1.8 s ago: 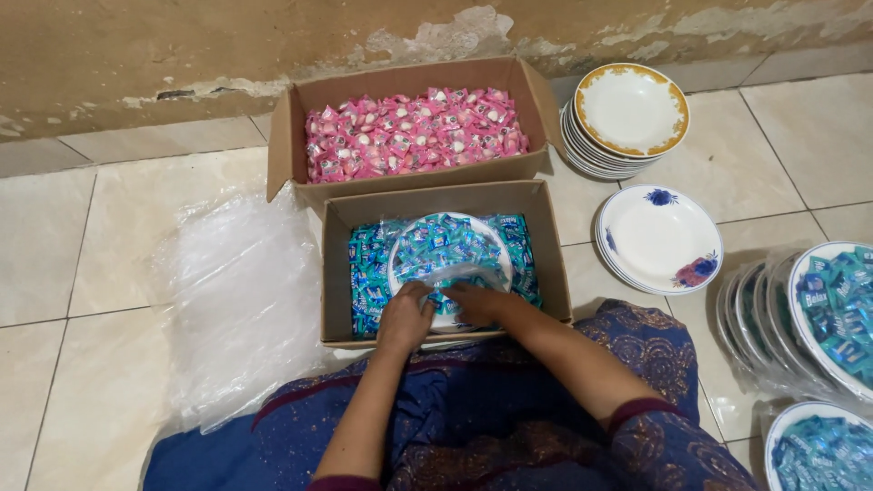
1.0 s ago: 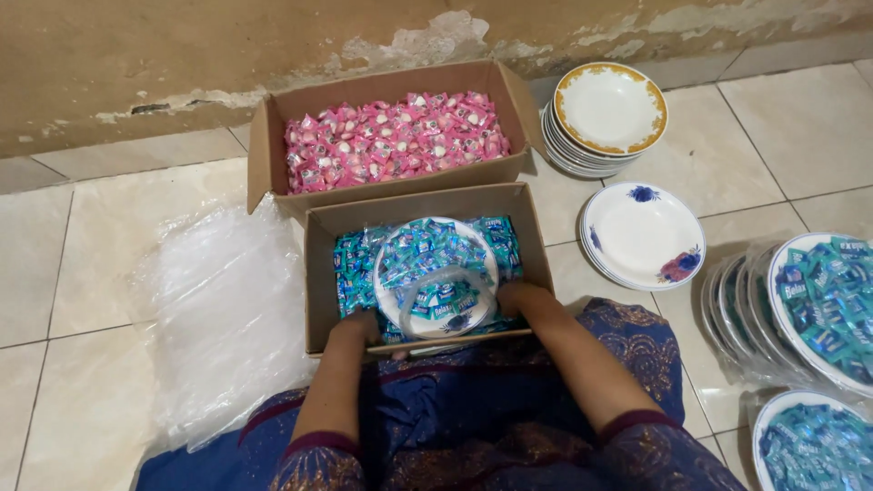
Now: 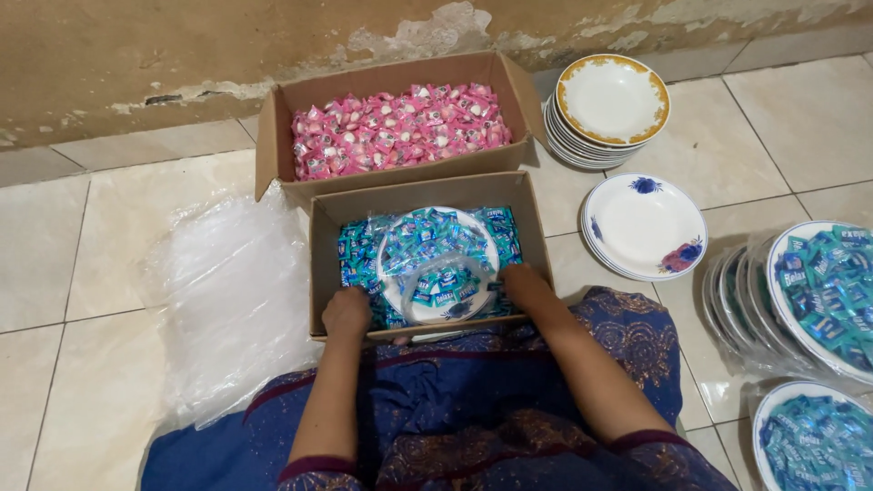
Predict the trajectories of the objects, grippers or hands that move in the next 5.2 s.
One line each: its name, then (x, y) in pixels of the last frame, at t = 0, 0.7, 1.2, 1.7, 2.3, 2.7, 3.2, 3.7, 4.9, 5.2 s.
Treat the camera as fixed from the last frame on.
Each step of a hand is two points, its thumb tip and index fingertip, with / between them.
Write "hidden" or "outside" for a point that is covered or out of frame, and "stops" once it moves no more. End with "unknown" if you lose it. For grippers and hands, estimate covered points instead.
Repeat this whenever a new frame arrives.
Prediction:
handful of blue wrapped candies: (496, 285) (479, 280) (469, 273) hidden hidden hidden hidden hidden hidden hidden
handful of blue wrapped candies: hidden hidden hidden hidden hidden hidden (375, 289) (437, 295) hidden hidden
handful of blue wrapped candies: hidden hidden hidden hidden hidden hidden (498, 265) (475, 281) hidden hidden
left hand: (362, 300)/(359, 300) (418, 299)/(429, 284) (423, 298)/(440, 285) (388, 330)/(378, 332) (374, 328)/(372, 321) (364, 313)/(363, 310) (383, 292)/(389, 281) (438, 303)/(443, 280) (378, 324)/(376, 322) (377, 311)/(380, 311)
right hand: (506, 284)/(501, 283) (487, 288)/(484, 278) (473, 273)/(462, 260) (495, 315)/(499, 307) (511, 298)/(502, 292) (511, 281)/(497, 281) (496, 275)/(495, 261) (473, 292)/(470, 276) (508, 303)/(509, 302) (507, 301)/(506, 304)

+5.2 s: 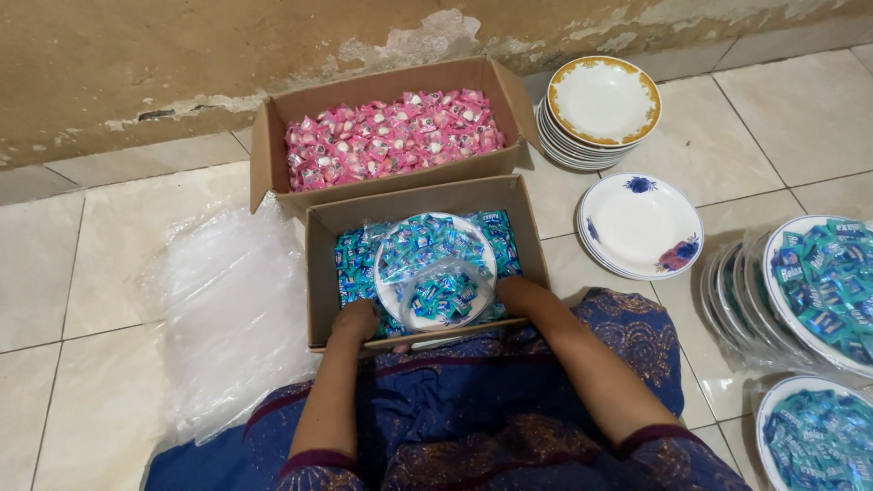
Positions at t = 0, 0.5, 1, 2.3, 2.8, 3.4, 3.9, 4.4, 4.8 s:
handful of blue wrapped candies: hidden hidden hidden hidden hidden hidden (362, 296) (365, 294) (421, 293)
handful of blue wrapped candies: hidden hidden hidden hidden hidden (496, 277) (500, 273) (504, 269) (467, 274)
left hand: (373, 319)/(376, 318) (372, 319)/(379, 311) (378, 303)/(383, 288) (400, 323)/(374, 293) (382, 333)/(377, 327) (365, 327)/(366, 325) (363, 307)/(366, 289) (366, 302)/(365, 289) (421, 303)/(419, 289)
right hand: (503, 304)/(501, 307) (507, 293)/(497, 288) (481, 285)/(470, 273) (499, 319)/(505, 311) (503, 311)/(496, 307) (496, 280)/(488, 272) (508, 272)/(492, 262) (499, 274)/(493, 265) (459, 277)/(458, 275)

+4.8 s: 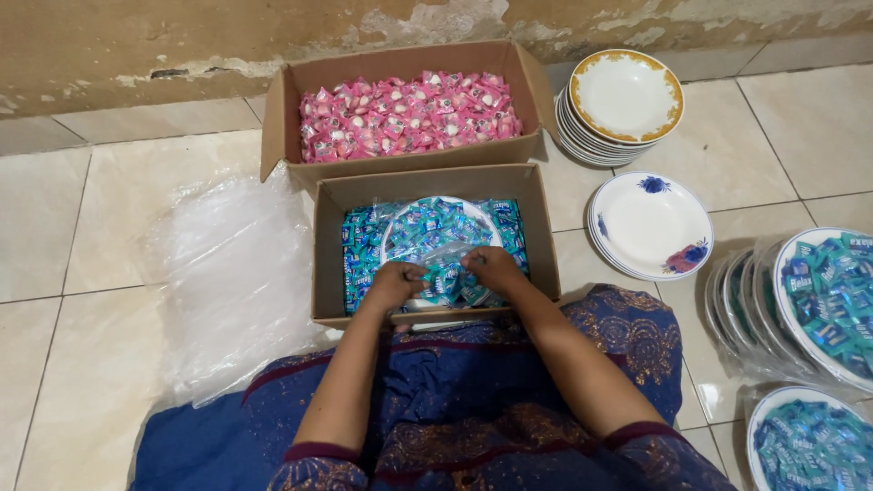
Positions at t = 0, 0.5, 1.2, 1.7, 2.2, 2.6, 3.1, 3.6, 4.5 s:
handful of blue wrapped candies: hidden hidden hidden hidden hidden (389, 274) (418, 279) hidden hidden
left hand: (425, 285)/(424, 271) (416, 260)/(423, 248) (381, 321)/(381, 312) (370, 315)/(367, 304) (370, 291)/(371, 291) (402, 275)/(406, 275) (426, 281)/(430, 276) (408, 287)/(412, 275) (409, 289)/(417, 282)
right hand: (465, 263)/(463, 260) (492, 240)/(487, 234) (502, 309)/(506, 299) (507, 302)/(511, 297) (514, 307)/(512, 294) (510, 288)/(503, 272) (480, 270)/(479, 260) (455, 307)/(442, 305) (430, 300)/(415, 279)

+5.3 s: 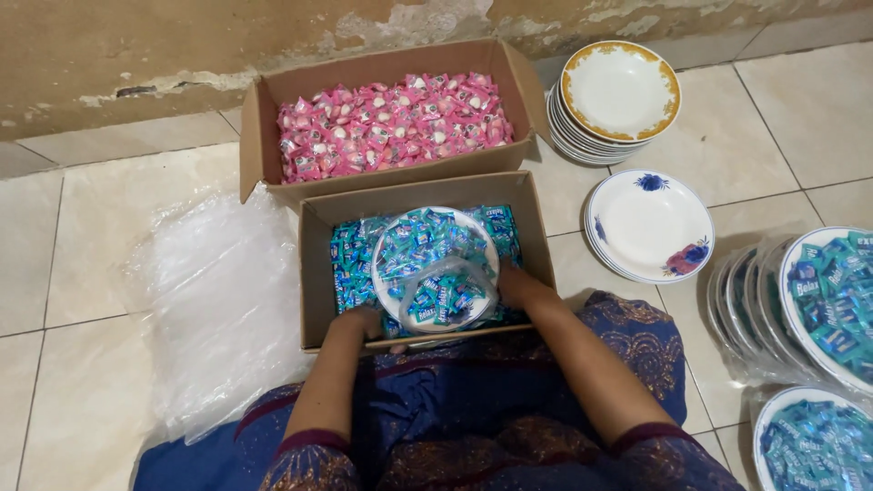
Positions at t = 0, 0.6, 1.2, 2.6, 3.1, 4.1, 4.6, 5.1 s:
blue wrapped candy: hidden hidden (362, 295) (368, 290) (369, 288) (412, 303) (418, 302) hidden
left hand: (373, 333)/(371, 318) (366, 322)/(364, 318) (360, 303)/(357, 296) (364, 297)/(365, 289) (368, 295)/(369, 284) (416, 315)/(432, 294) (420, 313)/(423, 295) (413, 303)/(415, 292)
right hand: (488, 289)/(497, 249) (501, 298)/(502, 304) (500, 280)/(500, 275) (439, 289)/(432, 284) (435, 286)/(428, 281) (473, 283)/(466, 285) (443, 299)/(442, 292) (476, 289)/(471, 290)

